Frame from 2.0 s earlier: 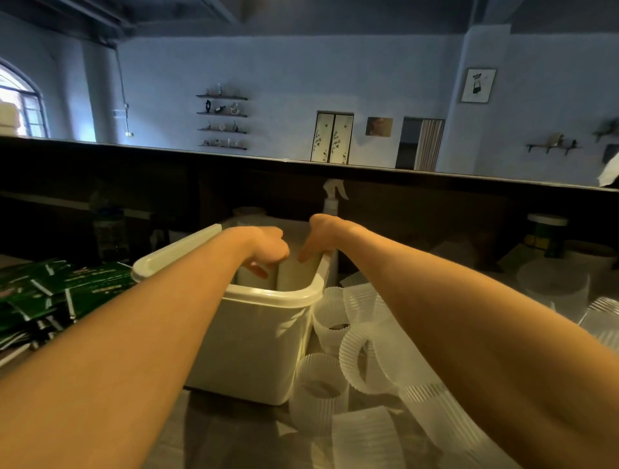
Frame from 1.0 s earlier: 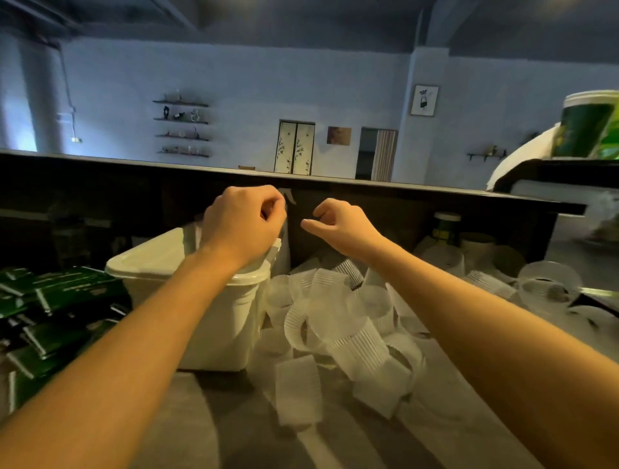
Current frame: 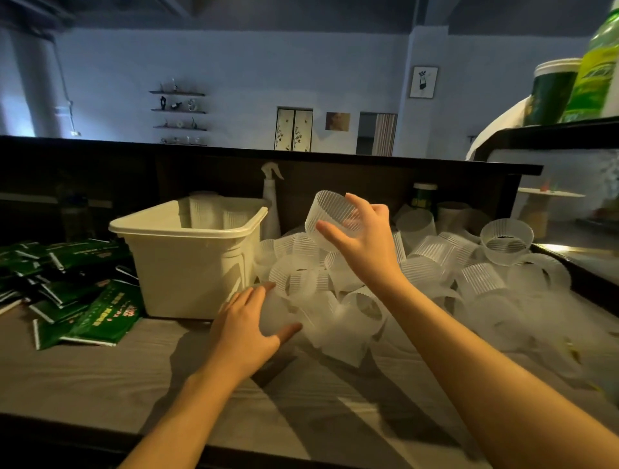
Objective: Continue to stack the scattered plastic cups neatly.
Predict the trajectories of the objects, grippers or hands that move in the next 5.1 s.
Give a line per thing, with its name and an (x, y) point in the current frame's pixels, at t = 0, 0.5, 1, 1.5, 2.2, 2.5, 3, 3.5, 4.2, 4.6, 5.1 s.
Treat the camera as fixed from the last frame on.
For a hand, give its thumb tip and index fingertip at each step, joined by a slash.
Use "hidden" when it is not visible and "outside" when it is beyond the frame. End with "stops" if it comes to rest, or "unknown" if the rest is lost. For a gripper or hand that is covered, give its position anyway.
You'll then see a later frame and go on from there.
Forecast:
stack of ribbed clear plastic cups: (334, 219) (368, 259) (369, 286) (371, 280) (363, 286) (363, 285) (369, 284) (364, 295) (399, 270) (454, 297) (428, 318)
ribbed clear plastic cup: (276, 313) (288, 257) (348, 251) (361, 265) hidden hidden hidden hidden hidden hidden hidden
ribbed clear plastic cup: (314, 317) (314, 317) (314, 317) (314, 317) (259, 336) (274, 277) (318, 249) (344, 263) hidden hidden hidden
ribbed clear plastic cup: (351, 331) (351, 331) (351, 331) (351, 331) (351, 331) (351, 331) (351, 331) (351, 331) (351, 331) (359, 328) (368, 303)
left hand: (301, 319)/(272, 278) (298, 243)/(279, 224) (359, 247)/(343, 221) (362, 270)/(358, 239) (294, 317)/(243, 305) (307, 269)/(265, 238) (345, 254)/(311, 232) (359, 282)/(339, 243) (364, 287)/(356, 260) (345, 354)/(367, 299) (374, 298)/(359, 266)
right hand: (319, 222)/(347, 191) (349, 270)/(383, 230) (345, 288)/(372, 247) (351, 289)/(368, 255) (345, 302)/(367, 260) (345, 301)/(368, 259) (350, 300)/(378, 256) (339, 308)/(366, 259) (379, 284)/(410, 245) (439, 311)/(465, 276) (409, 339)/(431, 286)

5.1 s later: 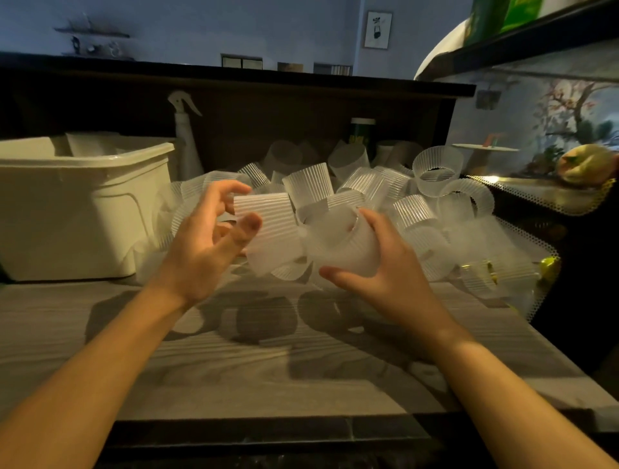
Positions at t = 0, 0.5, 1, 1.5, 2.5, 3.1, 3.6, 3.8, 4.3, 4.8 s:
stack of ribbed clear plastic cups: (343, 246) (320, 268) (386, 211) (402, 225) (358, 258) (394, 232) (364, 251) (358, 261) (418, 219) (395, 233)
ribbed clear plastic cup: (269, 231) (297, 253) hidden hidden hidden hidden hidden hidden hidden hidden
ribbed clear plastic cup: (309, 186) (309, 186) (309, 186) (322, 170) (338, 228) hidden hidden hidden hidden hidden
ribbed clear plastic cup: hidden hidden (291, 254) (291, 254) hidden (293, 258) (315, 216) (334, 233) hidden hidden
ribbed clear plastic cup: (335, 267) (335, 267) (335, 267) (335, 267) (335, 267) (335, 267) (335, 267) (335, 267) (335, 267) (301, 235)
left hand: (258, 216)/(258, 188) (305, 249)/(292, 219) (307, 174)/(270, 152) (338, 165)/(302, 138) (344, 227)/(321, 176) (319, 254)/(276, 236) (306, 209)/(309, 169) (335, 231)/(332, 185) (334, 219)/(302, 198) (323, 247)/(293, 211)
right hand: (320, 271)/(348, 211) (301, 301)/(317, 227) (360, 229)/(402, 183) (376, 241)/(421, 199) (338, 284)/(362, 224) (374, 246)/(402, 216) (343, 281)/(372, 222) (338, 291)/(362, 227) (386, 232)/(426, 209) (371, 251)/(411, 215)

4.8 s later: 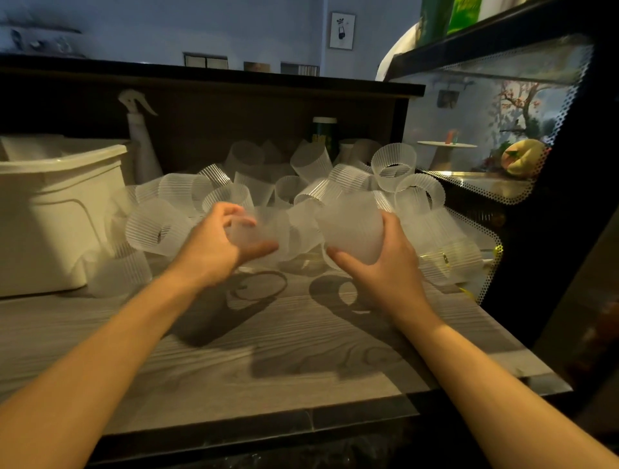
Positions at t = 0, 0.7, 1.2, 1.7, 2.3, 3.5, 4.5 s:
stack of ribbed clear plastic cups: (352, 228) (305, 267) (310, 249) (304, 252) (302, 261) (334, 258) (363, 239)
ribbed clear plastic cup: (259, 235) (293, 255) hidden hidden hidden hidden hidden
ribbed clear plastic cup: (158, 228) (158, 228) (162, 222) (186, 188) (286, 249) hidden hidden
ribbed clear plastic cup: hidden hidden hidden hidden hidden (278, 255) (283, 243)
left hand: (282, 245)/(252, 211) (297, 235)/(297, 217) (194, 203)/(129, 171) (179, 162)/(163, 167) (290, 241)/(291, 207) (265, 198)/(246, 191) (302, 259)/(273, 201)
right hand: (330, 247)/(367, 211) (301, 302)/(309, 238) (298, 285)/(322, 226) (295, 292)/(316, 230) (290, 299)/(305, 233) (320, 290)/(344, 230) (340, 261)/(378, 231)

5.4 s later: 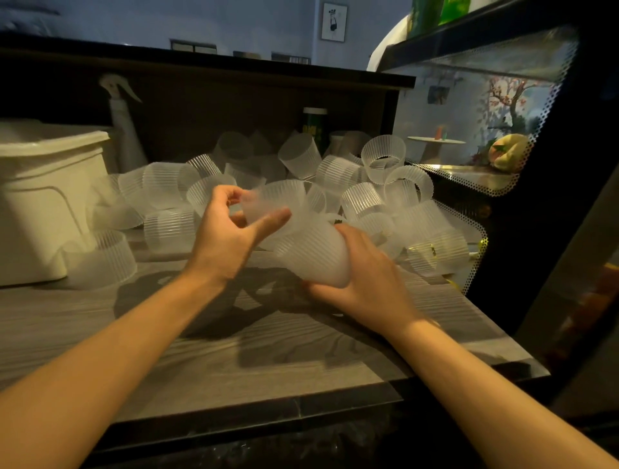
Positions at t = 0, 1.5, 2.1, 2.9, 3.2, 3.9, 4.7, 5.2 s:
stack of ribbed clear plastic cups: (315, 250) (321, 243) (313, 253) (296, 247) (296, 246) (303, 247) (295, 246) (290, 251)
ribbed clear plastic cup: (209, 194) (237, 186) (299, 237) hidden hidden hidden hidden hidden
ribbed clear plastic cup: (169, 185) (169, 185) (169, 185) (175, 190) (181, 181) (242, 213) hidden hidden
left hand: (289, 212)/(253, 190) (260, 193)/(228, 159) (309, 238)/(310, 192) (183, 204)/(165, 166) (192, 190)/(164, 160) (244, 198)/(256, 191) (200, 200)/(184, 172) (197, 253)/(193, 204)
right hand: (303, 285)/(326, 228) (306, 277)/(334, 227) (299, 293)/(320, 232) (286, 287)/(310, 228) (289, 287)/(313, 229) (292, 286)/(317, 229) (290, 289)/(314, 229) (288, 293)/(309, 229)

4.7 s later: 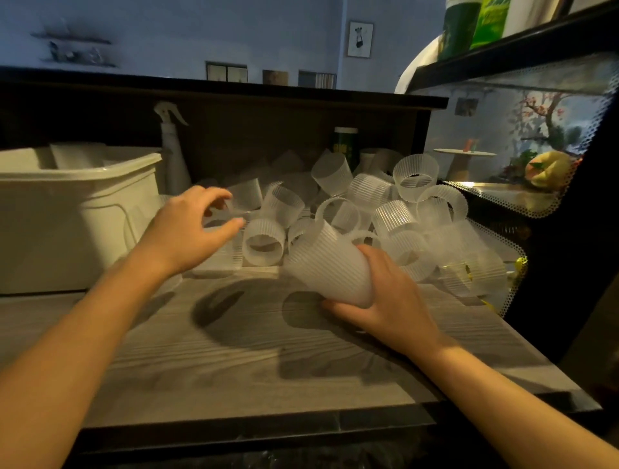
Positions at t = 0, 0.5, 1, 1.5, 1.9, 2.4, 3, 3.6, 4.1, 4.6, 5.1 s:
stack of ribbed clear plastic cups: (331, 263) (327, 267) (312, 248) (326, 247) (320, 252) (312, 259) (312, 252) (308, 253) (310, 252) (313, 250) (302, 260)
ribbed clear plastic cup: hidden (222, 241) (231, 239) (223, 215) (223, 197) (279, 227) hidden hidden hidden hidden hidden
ribbed clear plastic cup: (161, 219) (161, 219) (161, 219) (161, 219) (161, 219) (161, 219) (161, 219) (173, 216) (186, 206) (206, 198) (254, 235)
left hand: (244, 217)/(230, 191) (236, 265)/(234, 220) (249, 258)/(234, 217) (235, 218)/(206, 184) (215, 194)/(201, 175) (280, 236)/(269, 190) (199, 204)/(152, 163) (191, 216)/(155, 203) (208, 213)/(158, 168) (190, 169)/(183, 165) (257, 205)/(268, 185)
right hand: (327, 304)/(349, 246) (325, 308)/(345, 247) (303, 286)/(333, 243) (311, 282)/(345, 220) (306, 284)/(339, 235) (296, 295)/(328, 237) (295, 289)/(328, 238) (294, 291)/(329, 239) (294, 290)/(328, 235) (296, 286)/(330, 226) (287, 297)/(312, 231)

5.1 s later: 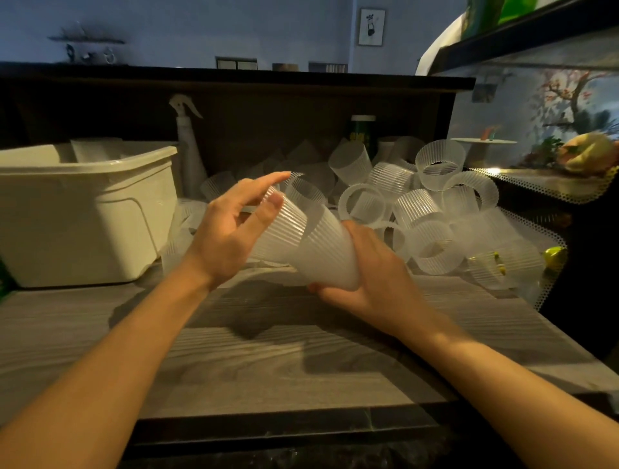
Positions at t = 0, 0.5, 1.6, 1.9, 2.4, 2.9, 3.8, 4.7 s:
stack of ribbed clear plastic cups: (325, 251) (313, 267) (317, 246) (304, 243) (304, 242) (299, 257) (336, 228) (313, 243)
ribbed clear plastic cup: (178, 253) (178, 253) (178, 253) (186, 246) (257, 221) (279, 244) hidden hidden
ribbed clear plastic cup: (235, 248) (235, 248) (235, 248) (235, 248) (235, 248) (241, 240) (249, 232) (280, 208)
left hand: (279, 194)/(289, 174) (282, 200)/(296, 183) (235, 218)/(180, 184) (219, 241)/(178, 216) (243, 187)/(237, 174) (268, 209)/(273, 179) (271, 248)/(251, 197) (281, 214)/(267, 173)
right hand: (309, 289)/(334, 221) (308, 306)/(321, 234) (310, 289)/(327, 223) (295, 282)/(315, 221) (296, 285)/(319, 222) (295, 295)/(311, 229) (319, 264)/(355, 218) (303, 283)/(331, 223)

